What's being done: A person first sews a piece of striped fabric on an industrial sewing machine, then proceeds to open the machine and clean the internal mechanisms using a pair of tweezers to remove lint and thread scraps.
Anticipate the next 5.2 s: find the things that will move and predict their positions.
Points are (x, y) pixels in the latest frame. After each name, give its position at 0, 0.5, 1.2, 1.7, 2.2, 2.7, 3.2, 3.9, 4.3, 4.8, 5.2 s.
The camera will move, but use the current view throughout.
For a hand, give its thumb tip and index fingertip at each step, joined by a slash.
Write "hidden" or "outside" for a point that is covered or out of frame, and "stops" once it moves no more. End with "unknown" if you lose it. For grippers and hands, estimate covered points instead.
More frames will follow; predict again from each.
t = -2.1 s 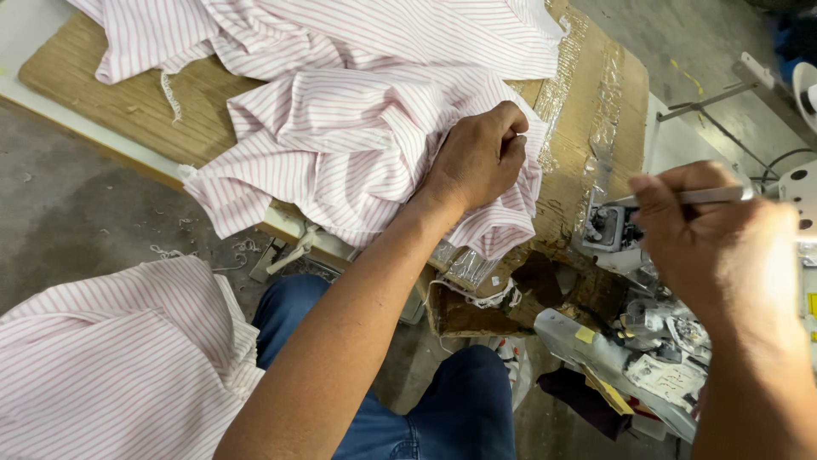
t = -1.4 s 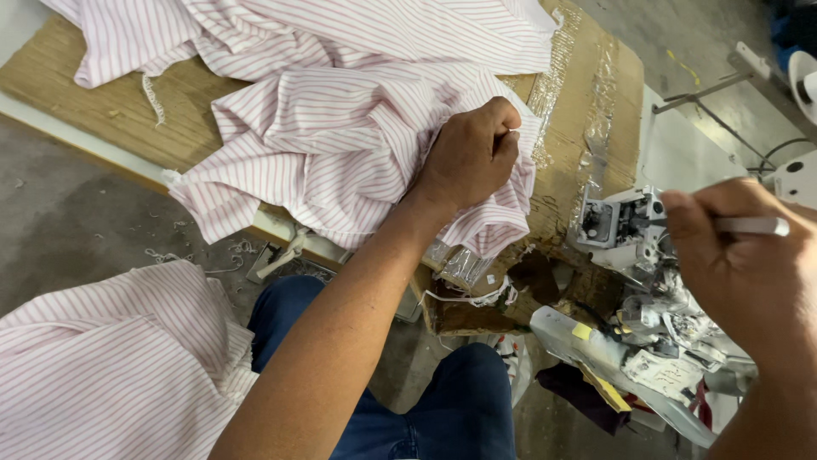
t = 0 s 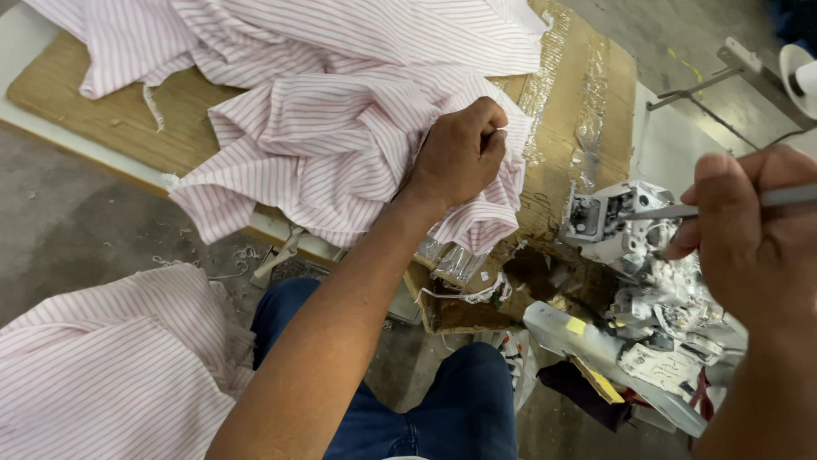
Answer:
metal tweezers: (728, 204) (705, 355) (735, 376) (707, 293) (695, 297) (749, 321) (720, 205) (658, 182) (651, 193) (628, 173) (669, 205)
right hand: (700, 173)/(682, 203) (683, 320)/(678, 310) (711, 341)/(702, 315) (679, 263)/(692, 248) (673, 267)/(683, 255) (720, 278)/(717, 290) (682, 186)/(679, 200) (617, 177)/(640, 230) (607, 193)/(647, 226) (603, 175)/(655, 226) (615, 187)/(612, 242)

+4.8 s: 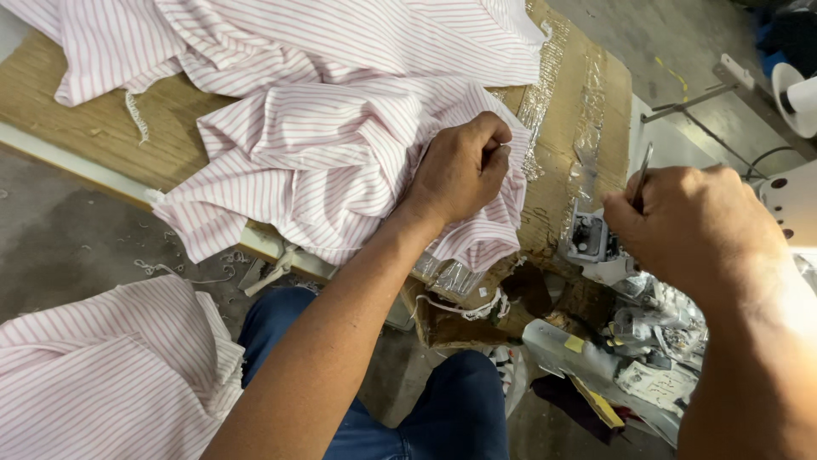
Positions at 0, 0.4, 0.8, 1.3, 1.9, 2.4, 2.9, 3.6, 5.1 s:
metal tweezers: (637, 194) (685, 234) (715, 249) (703, 432) (812, 419) (768, 352) (788, 366) (783, 379) outside
left hand: (503, 151)/(502, 149) (502, 149)/(506, 144) (507, 146)/(511, 144) (503, 150)/(504, 147) (496, 147)/(498, 143) (494, 167)/(506, 141) (479, 172)/(484, 153) (498, 153)/(501, 148) (500, 155)/(504, 149)
right hand: (611, 195)/(663, 250) (630, 213)/(624, 268) (663, 225)/(669, 274) (684, 408)/(646, 391) (809, 403)/(800, 402) (773, 336)/(758, 327) (784, 348)/(791, 344) (778, 362)/(777, 357) (811, 396)/(809, 390)

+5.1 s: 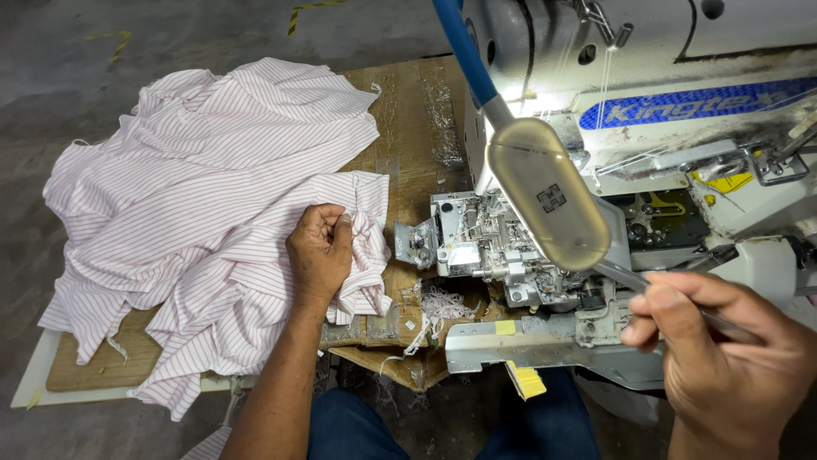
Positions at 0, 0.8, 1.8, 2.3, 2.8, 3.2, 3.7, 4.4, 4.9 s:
metal tweezers: (670, 302) (598, 265) (636, 287) (608, 266) (644, 256) (607, 269) (591, 268) (607, 257) (589, 245)
left hand: (344, 219)/(342, 213) (342, 217)/(342, 212) (342, 217)/(340, 213) (354, 228)/(347, 214) (343, 217)/(342, 212) (341, 217)/(341, 217) (340, 217)/(339, 211) (338, 224)/(334, 216) (333, 259)/(329, 249)
right hand: (647, 278)/(647, 272) (581, 257)/(581, 254) (627, 288)/(623, 281) (596, 262)/(596, 254) (632, 250)/(622, 255) (601, 259)/(588, 252) (586, 277)/(598, 266) (622, 272)/(611, 258) (609, 257)/(594, 245)

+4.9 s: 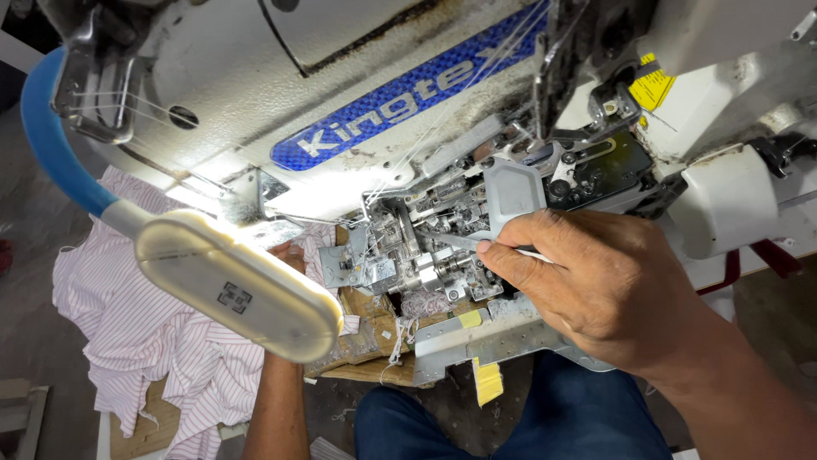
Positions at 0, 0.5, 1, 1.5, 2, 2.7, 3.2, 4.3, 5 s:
metal tweezers: (485, 247) (475, 237) (495, 335) (515, 247) (523, 216) (536, 217) hidden (523, 269) (493, 247)
left hand: (315, 284)/(309, 276) (321, 285)/(312, 276) (324, 284)/(314, 274) (320, 246)/(306, 231) (302, 259)/(289, 248) (290, 259)/(286, 256) stops
right hand: (514, 253)/(489, 246) (506, 227)/(487, 231) (515, 345)/(508, 321) (510, 254)/(511, 237) (524, 221)/(518, 212) (518, 222)/(510, 217) (500, 238)/(510, 215) (519, 270)/(538, 285) (487, 252)/(488, 237)

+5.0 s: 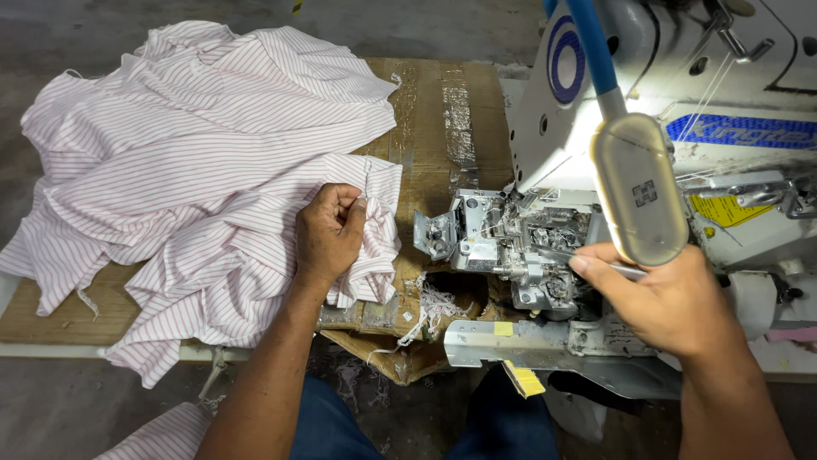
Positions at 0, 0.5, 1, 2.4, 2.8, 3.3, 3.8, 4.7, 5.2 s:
metal tweezers: (590, 263) (643, 272) (584, 284) (517, 433) outside (578, 412) (601, 261) (581, 253) (588, 245)
left hand: (362, 201)/(359, 198) (361, 200)/(359, 196) (360, 200)/(358, 195) (357, 268)/(342, 233) outside outside outside/(370, 455) stops
right hand: (586, 265)/(584, 255) (651, 272)/(662, 291) (584, 279)/(582, 291) (537, 448)/(522, 419) (479, 455)/(469, 449) (592, 424)/(586, 411) (610, 267)/(607, 252) (591, 259)/(592, 254) (589, 248)/(591, 234)

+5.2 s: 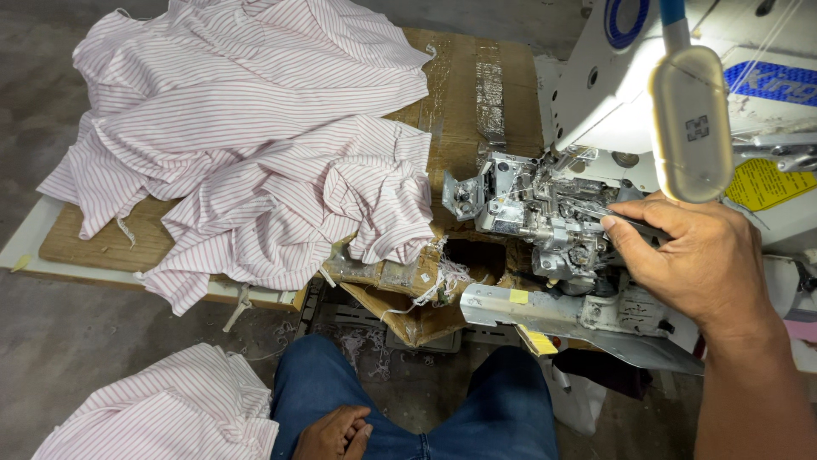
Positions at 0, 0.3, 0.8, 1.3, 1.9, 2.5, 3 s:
metal tweezers: (613, 216) (617, 206) (615, 204) (617, 202) (605, 198) (599, 202) (606, 224)

